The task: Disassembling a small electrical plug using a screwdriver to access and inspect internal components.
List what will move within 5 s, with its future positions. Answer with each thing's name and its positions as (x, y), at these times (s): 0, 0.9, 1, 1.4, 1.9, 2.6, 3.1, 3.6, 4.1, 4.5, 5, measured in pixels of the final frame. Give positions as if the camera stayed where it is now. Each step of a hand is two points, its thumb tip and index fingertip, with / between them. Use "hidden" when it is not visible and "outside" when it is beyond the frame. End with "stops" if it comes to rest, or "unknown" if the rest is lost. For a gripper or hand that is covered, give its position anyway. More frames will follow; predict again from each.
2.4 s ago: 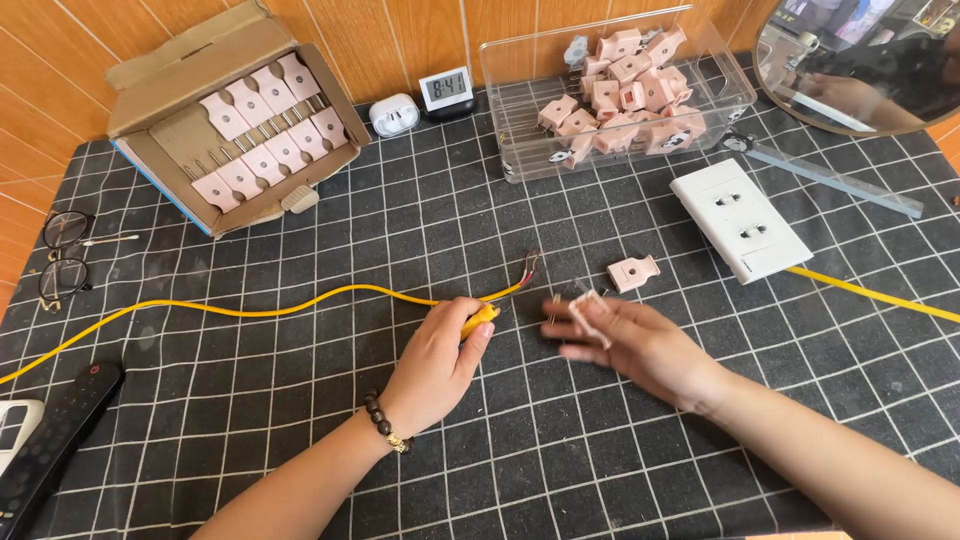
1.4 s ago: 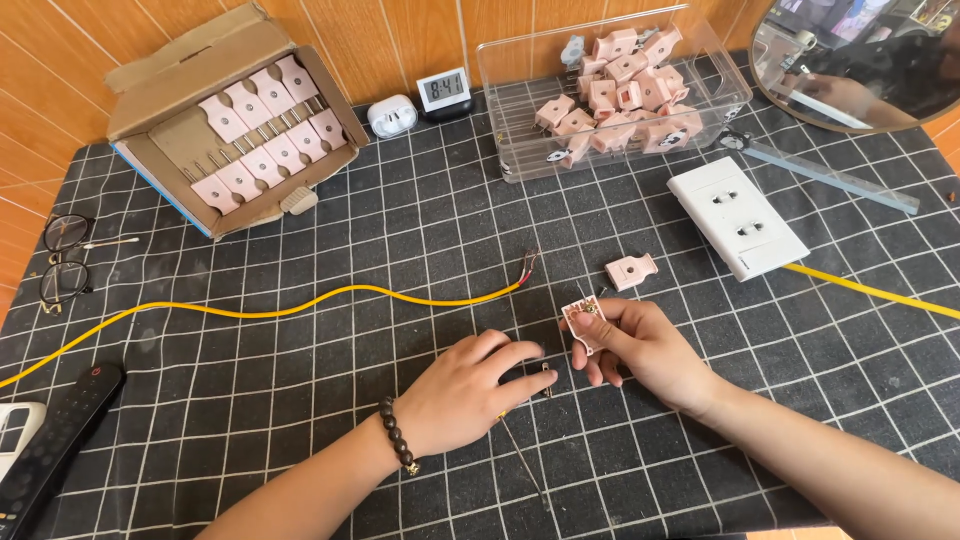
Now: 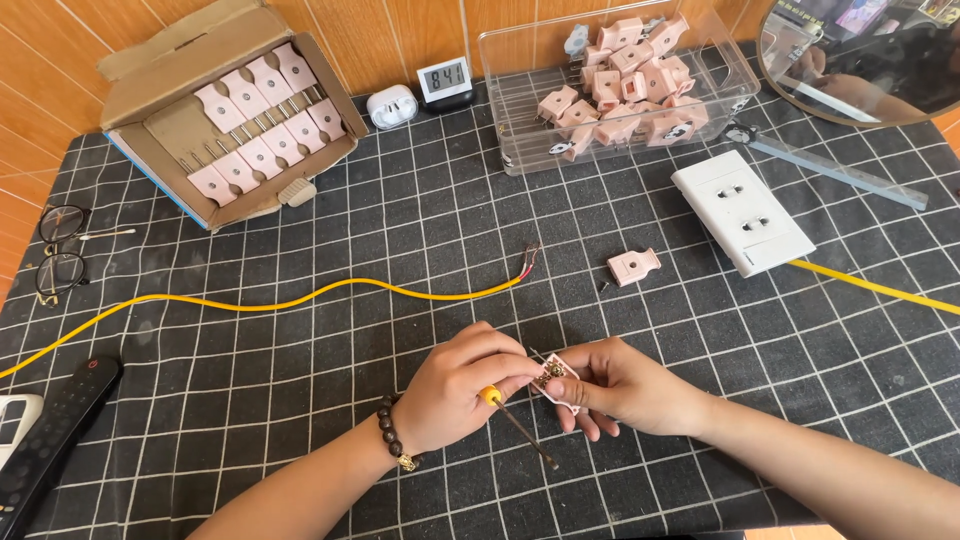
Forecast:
yellow and blue screwdriver: (499, 405) (484, 289) (489, 293) (502, 332) (510, 338) (513, 334) (517, 333) (518, 333) (495, 310) stops
pink plug body with prongs: (558, 380) (598, 308) (598, 306) (604, 301) (596, 306) (597, 304) (597, 304) (599, 305) (669, 239) (673, 241) (667, 249)
left hand: (528, 375)/(540, 368) (481, 319)/(471, 297) (483, 320)/(474, 301) (492, 339)/(489, 329) (505, 356)/(496, 345) (506, 356)/(503, 320) (510, 357)/(514, 348) (508, 358)/(512, 337) (483, 321)/(491, 317) (481, 329)/(490, 317) (482, 330)/(492, 319)
right hand: (546, 389)/(557, 412) (589, 299)/(573, 318) (591, 298)/(575, 320) (596, 298)/(583, 320) (588, 307)/(584, 338) (591, 308)/(591, 336) (592, 309)/(593, 340) (592, 311)/(593, 340) (662, 231)/(647, 247) (669, 236)/(653, 247) (664, 239)/(639, 247)

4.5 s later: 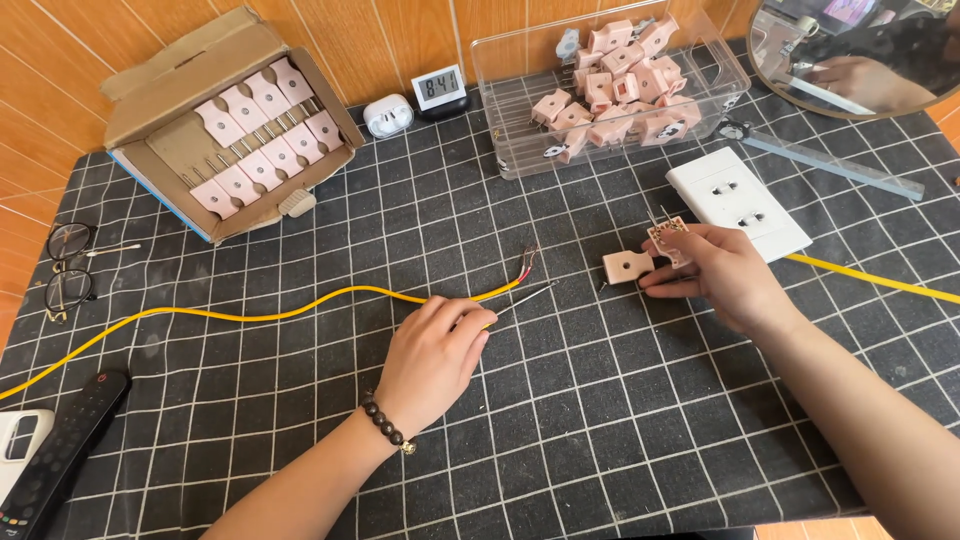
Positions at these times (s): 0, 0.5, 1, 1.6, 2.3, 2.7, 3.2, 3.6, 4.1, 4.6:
pink plug body with prongs: (669, 240) (663, 248) (659, 251) (595, 345) (575, 358) (569, 357) (567, 358) (570, 352) (565, 340) (553, 348)
pink plug cover: (627, 266) (621, 257) (618, 251) (540, 359) (530, 359) (532, 366) (534, 371) (532, 367) (535, 362) (535, 359)
left hand: (481, 332)/(490, 321) (482, 334)/(492, 322) (484, 333)/(492, 323) (543, 393)/(545, 351) (512, 361)/(519, 341) (539, 398)/(532, 339) (542, 407)/(533, 348) (539, 393)/(535, 345) stops
right hand: (665, 235)/(650, 247) (660, 238)/(635, 247) (655, 243)/(630, 249) (597, 342)/(559, 356) (577, 359)/(550, 375) (566, 364)/(541, 377) (566, 366)/(535, 366) (568, 356)/(543, 366) (566, 350)/(537, 349) (572, 341)/(544, 369)

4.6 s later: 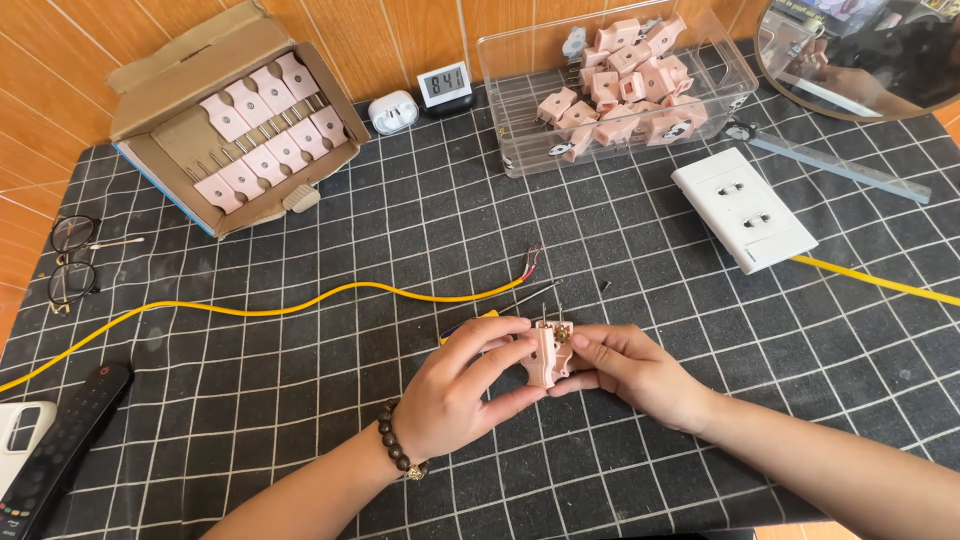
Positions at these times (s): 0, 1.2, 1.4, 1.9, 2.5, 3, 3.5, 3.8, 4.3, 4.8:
pink plug body with prongs: (557, 347) (560, 353) (596, 302) (560, 369) (603, 300) (588, 313) (582, 323) (576, 328) stops
pink plug cover: (538, 357) (553, 353) (593, 305) (559, 372) (603, 304) (587, 316) (580, 326) (575, 329) stops
left hand: (541, 388)/(534, 345) (562, 420)/(561, 348) (533, 368)/(531, 328) (517, 356)/(518, 316) (547, 409)/(559, 369) (534, 390)/(539, 382) (520, 371)/(526, 376) (532, 381)/(526, 369) (527, 379)/(537, 373) (533, 380)/(520, 386)
right hand: (576, 339)/(546, 367) (560, 375)/(538, 358) (596, 328)/(579, 296) (565, 389)/(534, 344) (603, 305)/(577, 301) (587, 318)/(573, 325) (575, 329)/(569, 345) (574, 338)/(566, 343) (572, 342)/(568, 347) (570, 341)/(563, 340)

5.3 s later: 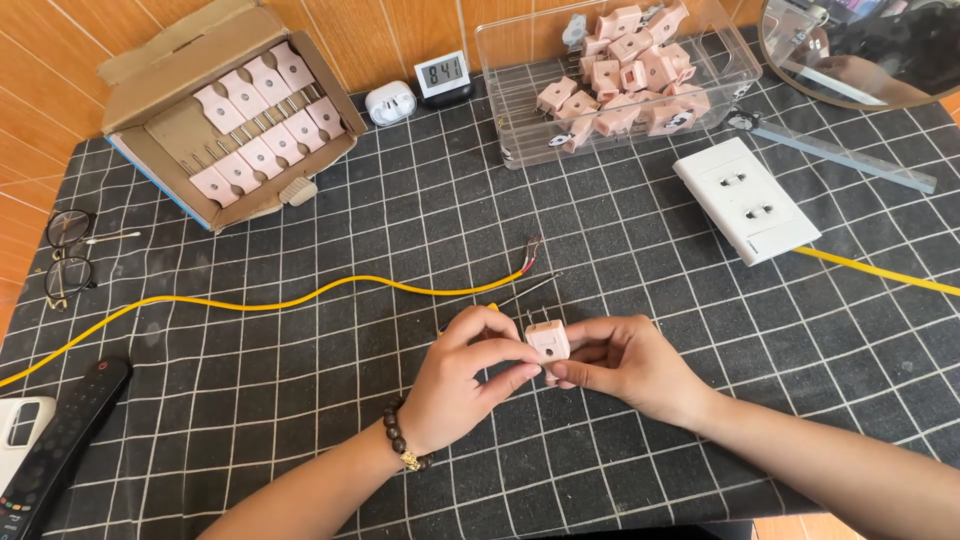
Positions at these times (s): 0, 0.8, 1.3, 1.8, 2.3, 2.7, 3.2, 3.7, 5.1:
yellow and blue screwdriver: (494, 306) (494, 306) (494, 306) (494, 306) (494, 306) (494, 306) (494, 306) (494, 306) (509, 324)
pink plug body with prongs: (546, 339) (542, 349) (539, 356) (540, 358) (539, 361) (539, 360) (539, 357) (542, 359) (597, 275)
pink plug cover: (547, 347) (539, 353) (536, 360) (537, 362) (537, 366) (536, 364) (536, 361) (537, 363) (596, 278)
small dark screw: (545, 361) (542, 364) (539, 371) (540, 373) (540, 375) (539, 373) (539, 372) hidden (594, 281)
left hand: (533, 366)/(539, 358) (539, 370)/(517, 318) (538, 378)/(543, 341) (540, 383)/(541, 350) (544, 388)/(542, 353) (540, 383)/(543, 352) (538, 373)/(542, 341) (541, 373)/(540, 340) (499, 341)/(503, 322)
right hand: (557, 377)/(539, 346) (550, 389)/(532, 357) (549, 397)/(532, 366) (541, 396)/(533, 369) (541, 401)/(533, 371) (542, 400)/(533, 370) (549, 396)/(532, 365) (551, 398)/(533, 367) (593, 297)/(591, 278)

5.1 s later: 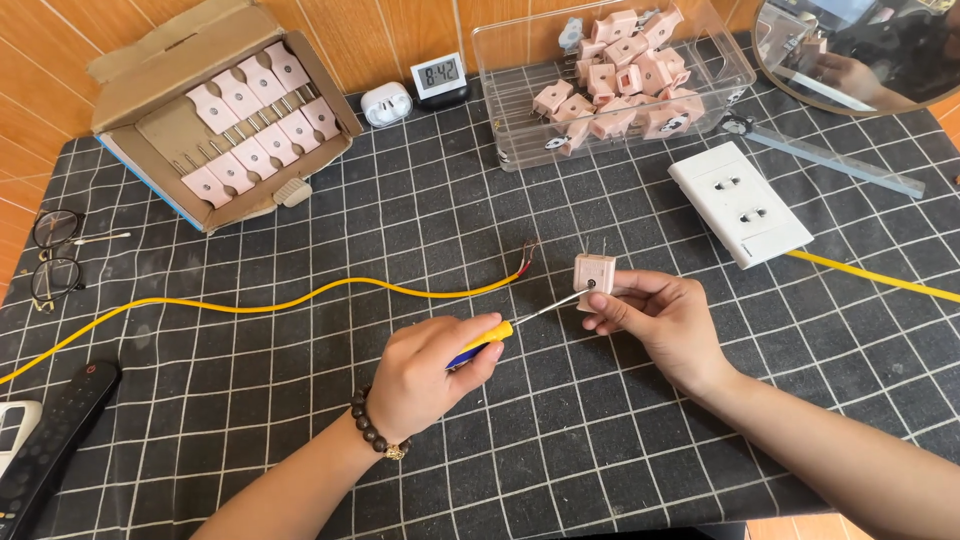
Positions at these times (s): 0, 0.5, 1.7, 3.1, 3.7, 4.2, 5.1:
yellow and blue screwdriver: (507, 327) (504, 325) (510, 323) (505, 328) (511, 336) (505, 343) (483, 310)
pink plug body with prongs: (594, 278) (594, 278) (586, 286) (584, 290) (603, 282) (596, 296) (618, 269)
pink plug cover: (593, 280) (588, 281) (579, 289) (578, 293) (599, 286) (592, 300) (616, 272)
small dark screw: (591, 283) (585, 286) (577, 295) (576, 297) hidden hidden hidden
left hand: (497, 344)/(500, 324) (485, 328)/(492, 326) (506, 342)/(508, 326) (497, 346)/(492, 315) (495, 332)/(531, 343) (505, 357)/(534, 336) (490, 324)/(492, 303)
right hand: (590, 299)/(588, 280) (583, 305)/(586, 280) (583, 315)/(584, 289) (580, 319)/(580, 297) (606, 309)/(618, 279) (600, 324)/(617, 297) (606, 297)/(618, 269)

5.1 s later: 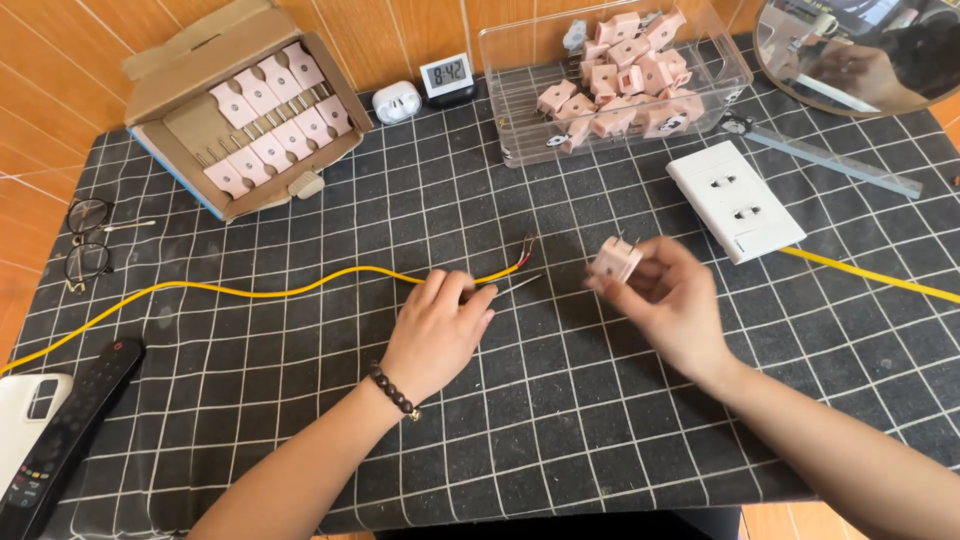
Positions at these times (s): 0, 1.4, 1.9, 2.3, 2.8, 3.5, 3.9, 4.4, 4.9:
yellow and blue screwdriver: (483, 299) (478, 304) (478, 304) (478, 304) (478, 304) (478, 304) (474, 282) (468, 249) (502, 301)
pink plug body with prongs: (614, 262) hidden (208, 113) stops
pink plug cover: (612, 266) hidden (208, 113) stops
pink two-prong plug: (557, 98) (557, 98) (557, 98) (557, 98) (564, 108) (575, 126) (560, 348) (586, 295) (608, 264)
left hand: (489, 312)/(491, 292) (222, 144)/(222, 137) (253, 142)/(249, 135) (522, 77)/(520, 105) (546, 97)/(573, 99) (567, 137)/(578, 143) (529, 360)/(538, 301) (417, 247)/(449, 245) (497, 313)/(502, 290)
right hand: (598, 287)/(611, 261) (547, 375)/(533, 363) (547, 372)/(536, 366) (548, 375)/(539, 372) (553, 373)/(547, 374) (573, 342)/(551, 300) (578, 339)/(542, 318) (610, 280)/(567, 275) (631, 263)/(589, 247)

